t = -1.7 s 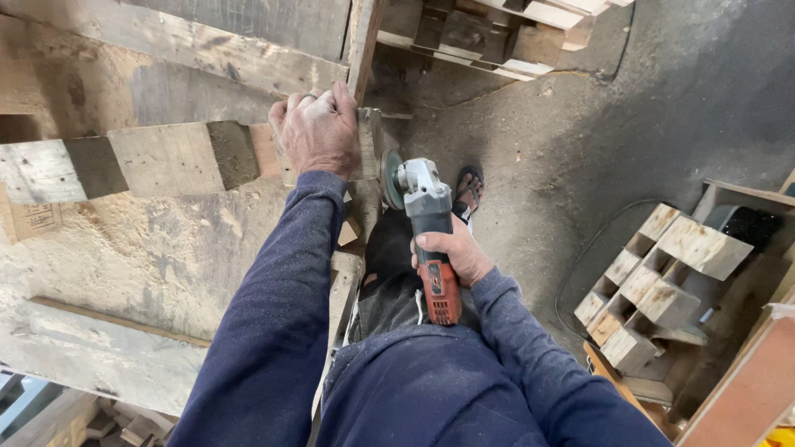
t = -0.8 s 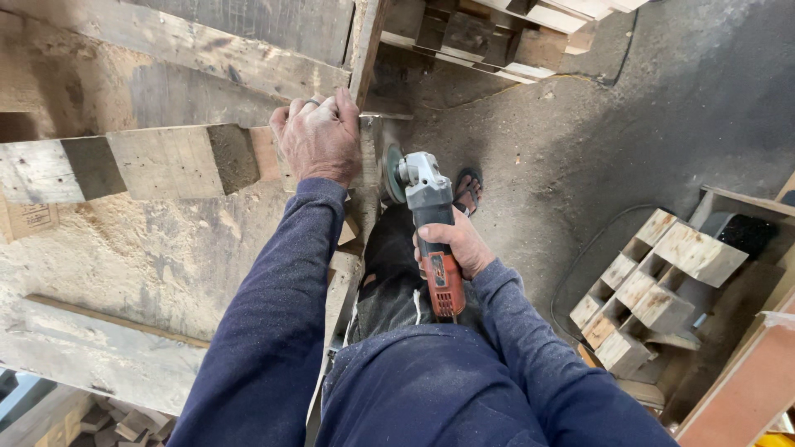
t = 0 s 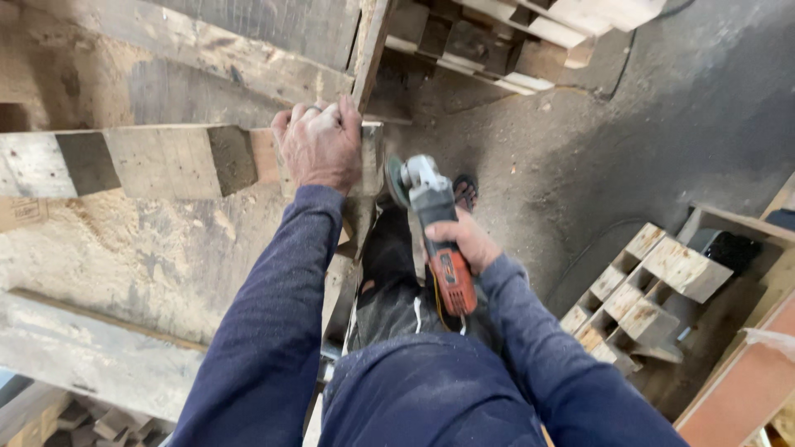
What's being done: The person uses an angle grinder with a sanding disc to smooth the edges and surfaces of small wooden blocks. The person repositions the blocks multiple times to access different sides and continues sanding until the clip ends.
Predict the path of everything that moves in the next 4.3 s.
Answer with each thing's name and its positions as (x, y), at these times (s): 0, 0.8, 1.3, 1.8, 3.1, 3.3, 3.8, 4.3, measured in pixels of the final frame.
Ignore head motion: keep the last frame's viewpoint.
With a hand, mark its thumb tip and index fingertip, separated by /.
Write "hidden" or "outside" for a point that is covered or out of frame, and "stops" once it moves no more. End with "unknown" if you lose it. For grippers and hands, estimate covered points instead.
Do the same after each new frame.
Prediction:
orange and grey angle grinder: (437, 226) (429, 234) (429, 236) (427, 211) (430, 199) (427, 203) (432, 199) (433, 199)
right hand: (431, 232)/(429, 223) (422, 237)/(419, 233) (421, 236)/(417, 226) (420, 219)/(419, 211) (424, 203)/(418, 203) (420, 211)/(416, 203) (422, 206)/(422, 194) (423, 204)/(426, 192)

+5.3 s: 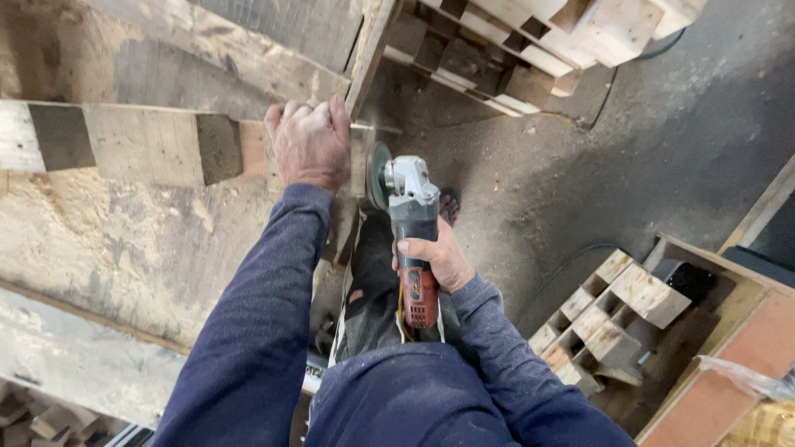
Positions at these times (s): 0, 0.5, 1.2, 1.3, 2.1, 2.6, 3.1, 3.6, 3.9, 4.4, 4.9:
orange and grey angle grinder: (414, 233) (416, 230) (420, 218) (419, 225) (414, 258) (413, 257) (423, 233) (425, 229) (421, 218) (419, 226) (418, 215)
wooden slat with three blocks: (149, 145) (148, 146) (152, 147) (151, 145) (160, 157) (156, 146) (154, 147) (155, 145) (153, 150) (152, 149) (151, 139)
right hand: (405, 246)/(404, 228) (405, 235)/(408, 218) (406, 221)/(410, 206) (408, 233)/(409, 214) (405, 261)/(402, 241) (404, 265)/(400, 250) (415, 240)/(413, 232) (417, 231)/(411, 229) (415, 218)/(409, 219) (413, 224)/(408, 220) (408, 220)/(409, 208)

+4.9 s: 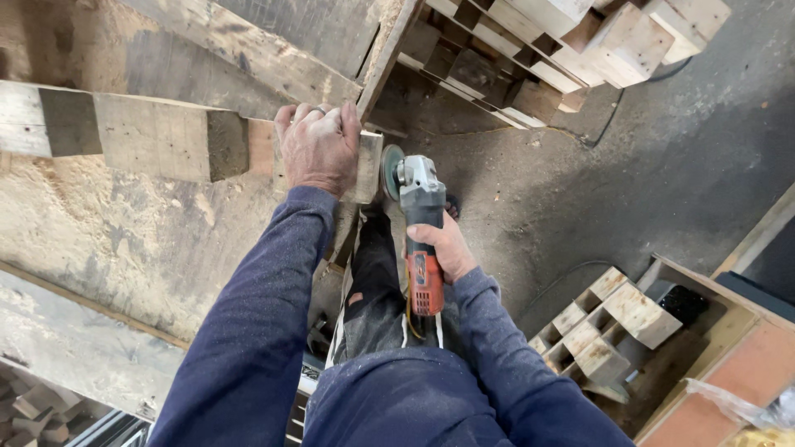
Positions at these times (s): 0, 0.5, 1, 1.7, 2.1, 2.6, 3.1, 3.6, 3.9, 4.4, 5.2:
orange and grey angle grinder: (422, 226) (419, 258) (419, 256) (420, 257) (424, 245) (424, 239) (421, 225) (435, 241) (490, 242) (482, 298) (301, 294)
wooden slat with three blocks: (159, 137) (169, 143) (166, 139) (169, 140) (173, 146) (166, 161) (156, 158) (167, 173) (181, 205) (181, 205) (236, 201)
left hand: (351, 108)/(344, 128) (355, 107)/(350, 128) (357, 105)/(349, 127) (355, 107)/(349, 126) (357, 118)/(351, 139) (350, 130)/(342, 150) (339, 124)/(333, 140) (345, 133)/(336, 145) (367, 175)/(361, 170) (446, 389)/(430, 345) (11, 156)/(42, 156)
right hand: (413, 231)/(414, 218) (406, 269)/(402, 252) (409, 262)/(412, 247) (409, 266)/(409, 247) (415, 250)/(414, 233) (415, 244)/(416, 230) (412, 240)/(409, 223) (429, 244)/(424, 238) (488, 249)/(466, 243) (490, 308)/(475, 275) (292, 306)/(295, 283)

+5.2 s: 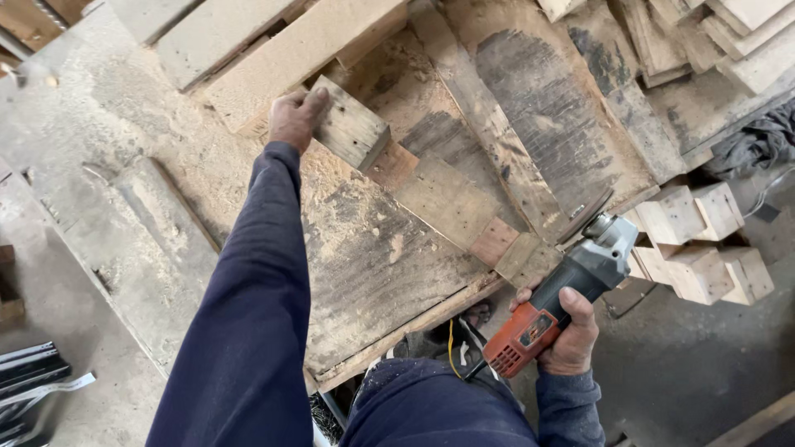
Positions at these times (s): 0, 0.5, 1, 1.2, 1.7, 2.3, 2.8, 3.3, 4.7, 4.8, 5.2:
orange and grey angle grinder: (565, 288) (559, 279) (561, 278) (567, 271) (611, 302) (665, 332) (673, 351) (688, 400) (718, 404) (724, 397) (729, 401)
wooden slat with three blocks: (445, 202) (441, 195) (424, 193) (396, 197) (399, 186) (418, 152) (434, 173) (488, 225) (593, 219) (591, 217) (583, 208)
left hand: (325, 90)/(326, 101) (363, 132)/(331, 94) (411, 224)/(451, 168) (397, 235)/(410, 166) (421, 179)/(395, 170) (449, 139)/(392, 130) (413, 243)/(471, 186) (483, 263)/(505, 194) (581, 244)/(608, 217) (591, 240)/(601, 214) (577, 232)/(597, 212)
right hand: (568, 292)/(541, 280) (559, 282)/(539, 270) (558, 283)/(537, 270) (564, 279)/(548, 263) (614, 305)/(582, 291) (669, 336)/(634, 323) (674, 354)/(636, 338) (694, 404)/(667, 378) (723, 410)/(682, 394) (731, 403)/(689, 389) (737, 406)/(694, 395)

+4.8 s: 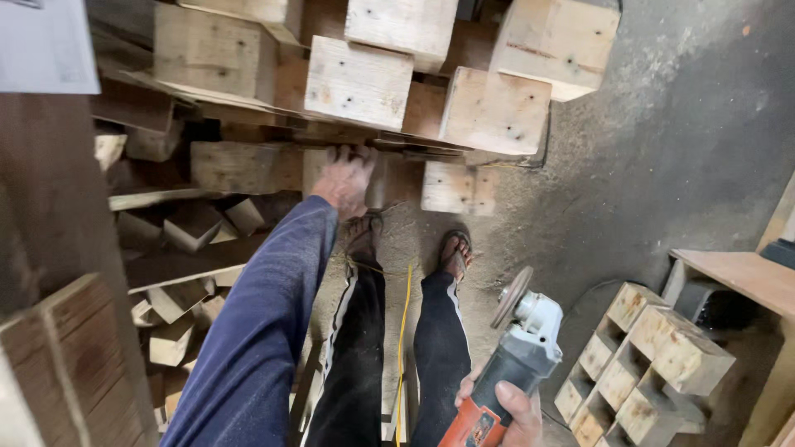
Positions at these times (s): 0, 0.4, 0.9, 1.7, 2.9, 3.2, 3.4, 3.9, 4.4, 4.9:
orange and grey angle grinder: (512, 368) (521, 366) (516, 380) (498, 344) (362, 323) (359, 324) (356, 317) (272, 345) (213, 397) (235, 376)
wooden slat with three blocks: (344, 178) (340, 162) (379, 178) hidden hidden hidden hidden hidden hidden hidden
left hand: (368, 198)/(370, 152) (362, 186)/(372, 147) (430, 246)/(413, 212) (360, 441)/(364, 412) outside outside outside outside/(27, 393) (105, 354)/(41, 364) (62, 349)/outside
right hand: (506, 385)/(483, 365) (516, 383)/(492, 367) (509, 399)/(488, 378) (484, 389)/(495, 348) (341, 342)/(355, 294) (335, 337)/(349, 289) (339, 338)/(353, 290) (272, 390)/(282, 327) (217, 426)/(221, 378) (248, 404)/(246, 357)

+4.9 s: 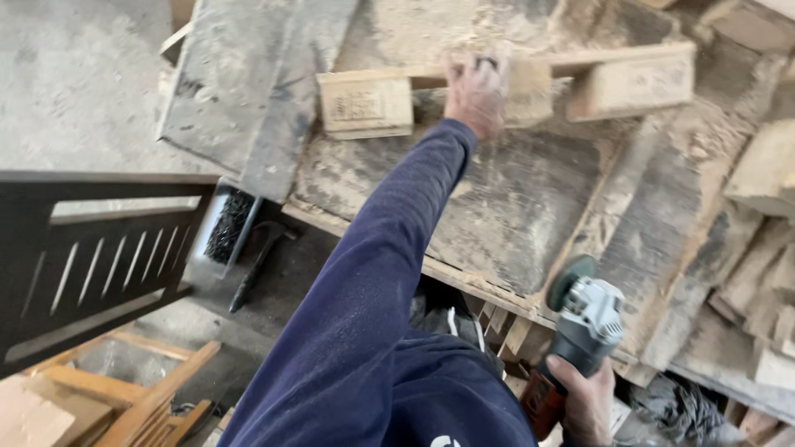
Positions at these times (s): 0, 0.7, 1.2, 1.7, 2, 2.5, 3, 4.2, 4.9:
orange and grey angle grinder: (574, 350) (542, 344) (558, 360) (582, 399) (608, 403) (539, 334) (420, 316) (408, 255) (410, 269)
stamped wooden slat with three blocks: (509, 89) (457, 164) (429, 197) (439, 200) (432, 190) (424, 203) stops
left hand: (493, 107)/(504, 50) (453, 198)/(438, 134) (442, 235)/(440, 161) (563, 209)/(583, 156) (562, 209)/(576, 144) (528, 335)/(531, 318) (434, 336)/(441, 317) (428, 372)/(392, 313) (359, 312)/(351, 283)
right hand: (554, 362)/(563, 341) (518, 346)/(534, 328) (537, 364)/(550, 344) (564, 402)/(575, 381) (588, 405)/(597, 386) (519, 350)/(535, 310) (412, 360)/(440, 299) (414, 281)/(416, 271) (393, 305)/(408, 277)

